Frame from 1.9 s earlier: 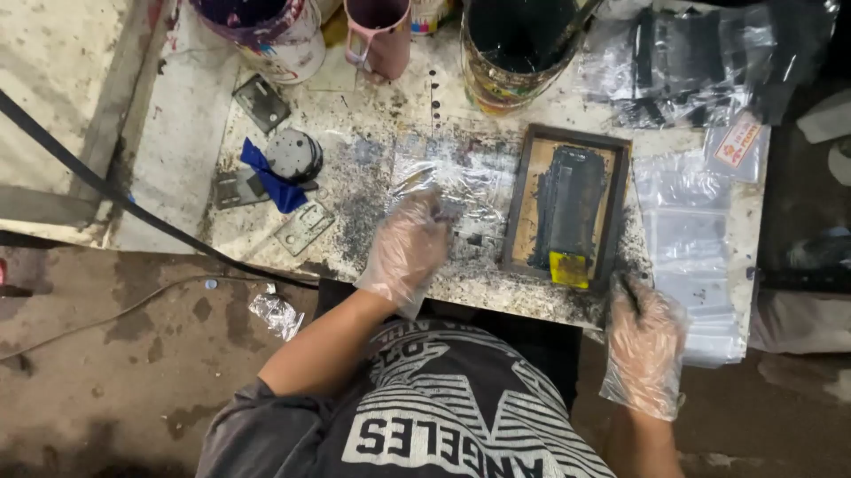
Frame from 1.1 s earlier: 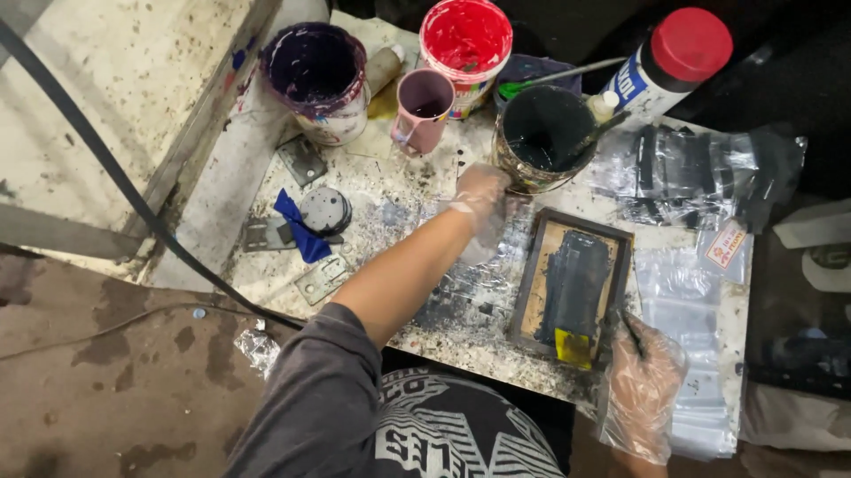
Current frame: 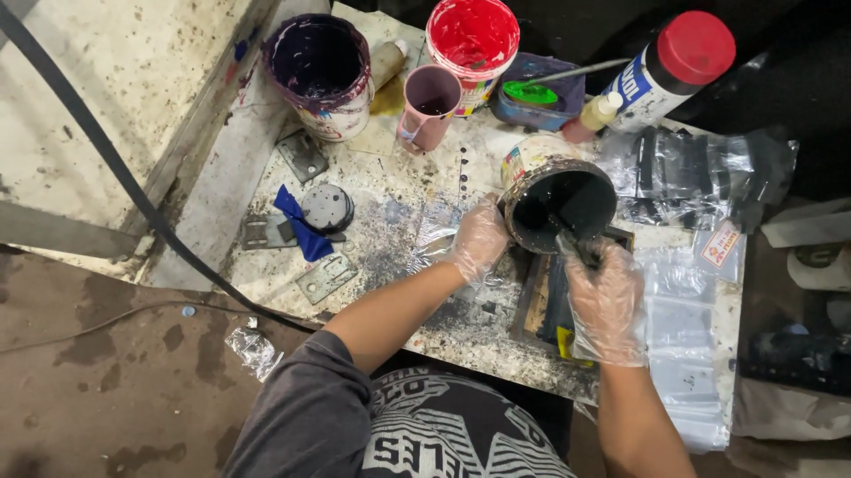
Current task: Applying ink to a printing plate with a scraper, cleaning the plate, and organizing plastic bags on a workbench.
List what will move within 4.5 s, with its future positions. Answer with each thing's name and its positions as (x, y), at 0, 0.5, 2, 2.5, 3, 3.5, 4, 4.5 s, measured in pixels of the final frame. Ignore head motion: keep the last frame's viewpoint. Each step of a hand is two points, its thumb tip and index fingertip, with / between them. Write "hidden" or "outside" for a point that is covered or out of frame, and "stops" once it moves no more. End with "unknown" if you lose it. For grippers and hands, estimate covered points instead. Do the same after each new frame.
ink-covered stirring stick: (569, 239) (580, 239) (576, 233) (560, 243) (581, 238) (589, 237) (565, 235) (574, 234)
left hand: (504, 222)/(503, 211) (510, 227)/(511, 219) (504, 223)/(502, 217) (504, 218)/(501, 217) (498, 216)/(497, 219) (499, 211)/(499, 220) (495, 206)/(497, 220) (494, 203)/(497, 220)
right hand: (560, 245)/(575, 246) (578, 253)/(583, 257) (568, 238)/(569, 245) (570, 241)/(563, 248) (588, 247)/(592, 251) (589, 238)/(595, 243) (554, 230)/(562, 234) (566, 236)/(572, 242)

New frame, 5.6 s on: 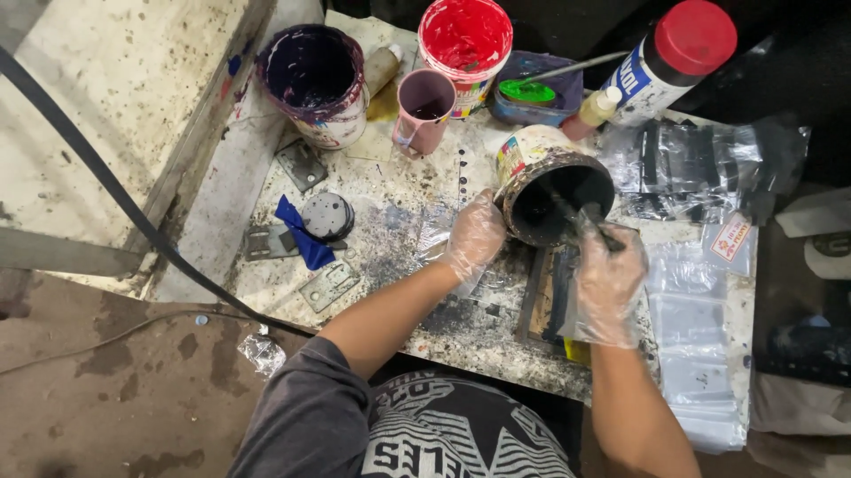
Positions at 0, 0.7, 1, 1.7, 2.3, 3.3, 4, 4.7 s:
ink-covered stirring stick: (582, 220) (567, 229) (583, 214) (585, 240) (608, 242) (634, 302) (635, 321) (603, 256)
left hand: (484, 195)/(488, 208) (508, 210)/(498, 204) (498, 204)/(505, 185) (496, 197)/(507, 195) (500, 213)/(499, 205) (510, 205)/(508, 199) (503, 196)/(516, 200) (510, 207)/(508, 198)
right hand: (596, 225)/(594, 231) (552, 226)/(558, 235) (586, 226)/(575, 226) (558, 243)/(571, 246) (638, 254)/(646, 262) (666, 326)/(671, 344) (648, 347)/(645, 342) (609, 258)/(600, 235)

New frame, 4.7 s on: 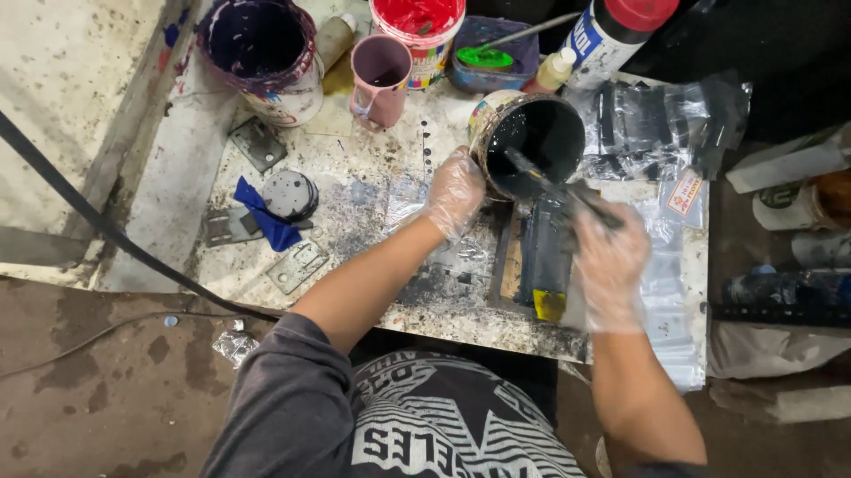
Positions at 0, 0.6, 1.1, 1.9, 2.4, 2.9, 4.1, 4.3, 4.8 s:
black ink bucket: (527, 143) (517, 111) (513, 96) (509, 130) stops
ink-covered stirring stick: (561, 190) (565, 118) (565, 118) (565, 118) (565, 118) (565, 118) hidden hidden hidden
yellow scraper: (549, 305) (549, 305) (544, 304) (571, 242) (562, 215) (557, 217) (555, 211) (554, 216) (547, 261)
left hand: (478, 176)/(476, 167) (473, 146)/(471, 153) (473, 143)/(467, 148) (438, 247)/(481, 234) (449, 257)/(487, 251) (489, 271)/(529, 262) (517, 272)/(523, 250) (507, 275)/(507, 254) (500, 271)/(496, 253)
right hand: (572, 207)/(563, 188) (547, 256)/(563, 226) (551, 328)/(549, 308) (568, 257)/(570, 242) (565, 227)/(570, 221) (565, 226)/(569, 222) (560, 221)/(567, 219) (558, 225)/(565, 222) (555, 269)/(561, 276)

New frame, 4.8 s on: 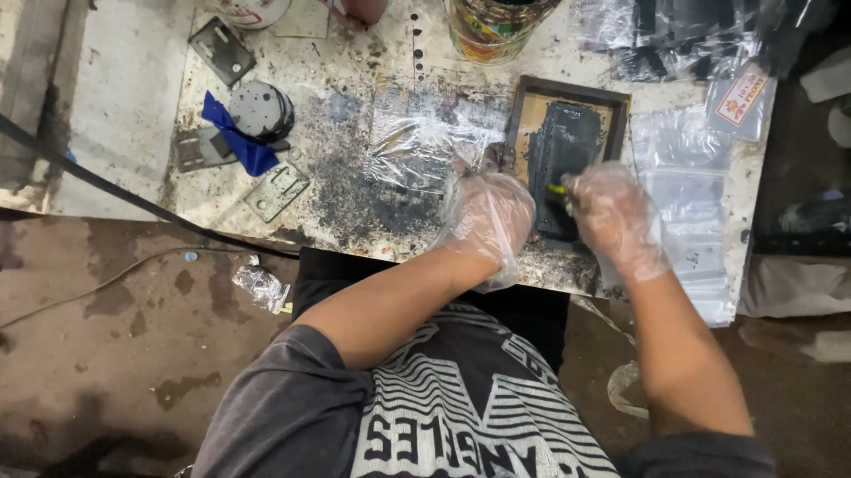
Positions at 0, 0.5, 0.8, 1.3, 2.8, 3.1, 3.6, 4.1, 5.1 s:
yellow scraper: (558, 190) (580, 157) (567, 129) (558, 202) (562, 180) (560, 214) (574, 187) (568, 141) (562, 217)
right hand: (569, 199)/(575, 207) (588, 179)/(590, 164) (582, 137)/(583, 135) (575, 209)/(578, 210) (571, 187)/(583, 196) (575, 220)/(586, 230) (580, 202)/(582, 195) (587, 150)/(590, 156) (587, 221)/(590, 214)

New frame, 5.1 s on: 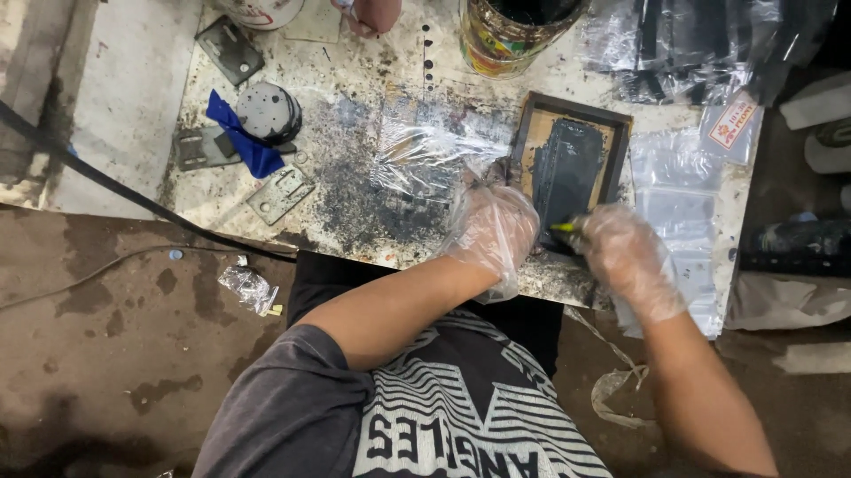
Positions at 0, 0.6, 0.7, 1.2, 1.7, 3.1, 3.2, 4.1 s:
yellow scraper: (564, 228) (571, 148) (569, 161) (554, 234) (552, 244) (568, 254) stops
left hand: (511, 212)/(512, 196) (514, 211)/(512, 194) (513, 211)/(511, 194) (513, 210)/(511, 195) (512, 213)/(512, 194) (501, 234)/(485, 211) (473, 226)/(480, 217) (357, 180)/(377, 165)
right hand: (588, 233)/(591, 227) (586, 161)/(587, 152) (581, 171)/(589, 172) (564, 252)/(573, 243) (560, 272)/(560, 265) (653, 278)/(623, 273) (628, 274)/(628, 266) (592, 232)/(607, 238)

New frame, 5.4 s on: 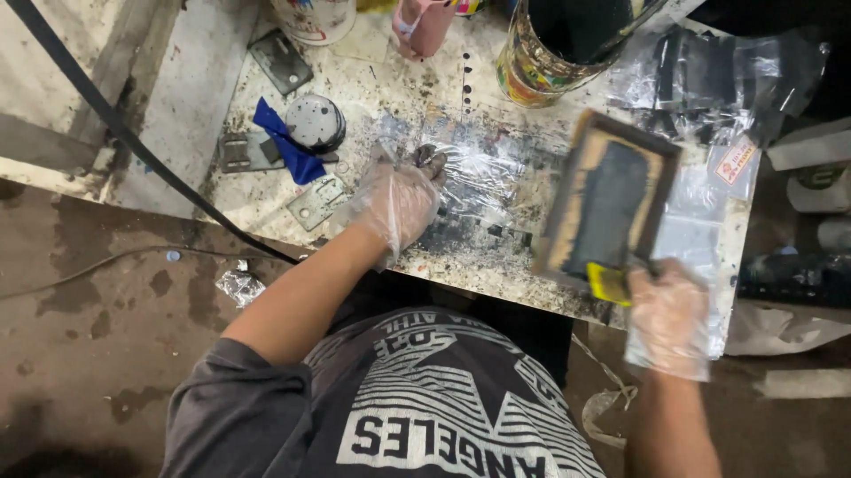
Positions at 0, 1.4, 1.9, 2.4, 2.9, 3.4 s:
yellow scraper: (609, 283) (527, 265) (527, 265) (527, 265) (527, 265) (517, 264)
wood-framed printing screen: (608, 206) (525, 197) (523, 199) (525, 200) (536, 200) (536, 200)
left hand: (391, 166)/(428, 164) (390, 167)/(440, 164) (386, 165)/(434, 153) (395, 135)/(442, 125) (448, 164)/(472, 162) (483, 197)/(484, 181)
right hand: (638, 260)/(641, 285) (553, 245)/(561, 256) (551, 246)/(558, 258) (547, 250)/(560, 256) (542, 262)/(561, 255) (522, 292)/(527, 266)

